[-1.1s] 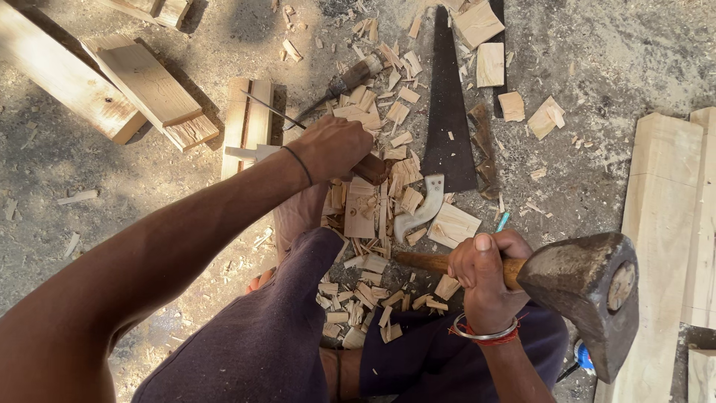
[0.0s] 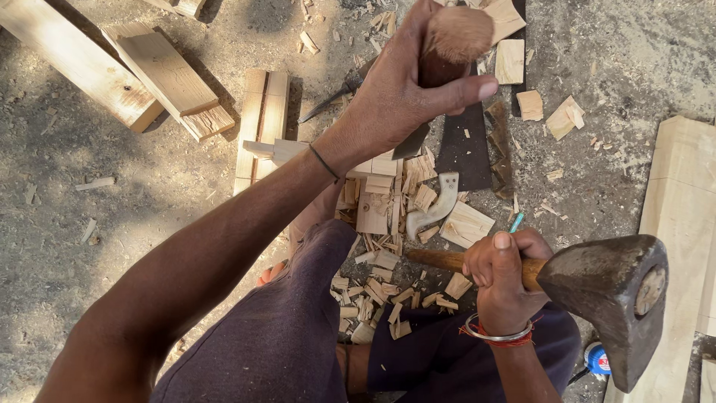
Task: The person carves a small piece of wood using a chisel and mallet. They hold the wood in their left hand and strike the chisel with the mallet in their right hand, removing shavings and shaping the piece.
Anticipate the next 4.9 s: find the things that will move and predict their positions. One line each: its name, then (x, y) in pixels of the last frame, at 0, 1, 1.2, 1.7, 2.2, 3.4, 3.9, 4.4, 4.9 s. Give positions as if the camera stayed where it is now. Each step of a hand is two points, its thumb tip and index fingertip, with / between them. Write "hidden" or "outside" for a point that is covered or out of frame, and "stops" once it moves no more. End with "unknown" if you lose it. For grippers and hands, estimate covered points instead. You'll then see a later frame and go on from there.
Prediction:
wide chisel with wooden handle: (439, 76) (434, 89) (439, 87) (428, 129) (436, 84) (438, 90) (448, 95) (448, 87) (450, 86)
adze-style hammer with wooden handle: (557, 278) (563, 279) (569, 254) (493, 160) (584, 192) (575, 198) (600, 196) (591, 145) (599, 175)
left hand: (473, 79)/(460, 30) (470, 115)/(458, 92) (471, 112)/(459, 56) (465, 156)/(465, 110) (465, 110)/(453, 49) (464, 115)/(455, 52) (469, 128)/(468, 68) (467, 119)/(465, 62) (470, 121)/(464, 56)
right hand: (504, 234)/(499, 261) (508, 237)/(505, 261) (516, 221)/(519, 242) (472, 184)/(482, 200) (540, 173)/(535, 191) (534, 182)/(520, 195) (579, 180)/(553, 217) (572, 146)/(552, 188) (637, 141)/(589, 151)

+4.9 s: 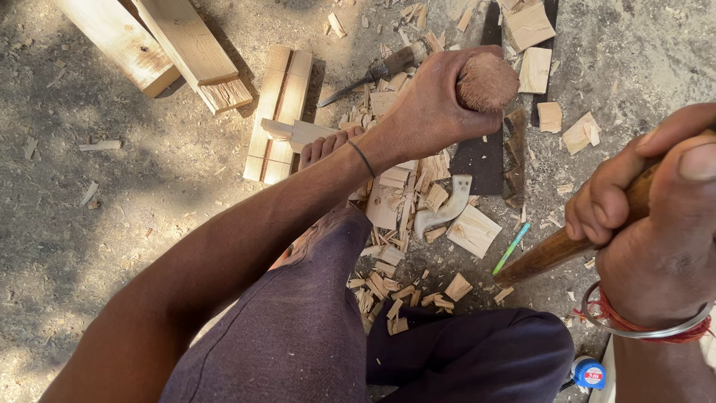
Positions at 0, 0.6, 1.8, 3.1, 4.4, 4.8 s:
wide chisel with wooden handle: (481, 88) (482, 90) (450, 74) (424, 133) (443, 103) (469, 128)
adze-style hammer with wooden handle: (640, 196) (628, 206) (564, 294) (516, 195) (545, 289) (566, 258)
left hand: (497, 126)/(499, 59) (498, 128)/(501, 63) (494, 99)/(476, 65) (467, 147)/(469, 116) (468, 133)/(451, 99) (488, 159)/(492, 118)
right hand: (692, 167)/(628, 171) outside/(678, 161) (522, 247)/(516, 265) (478, 205)/(487, 181) (506, 255)/(501, 261) (521, 222)/(521, 245)

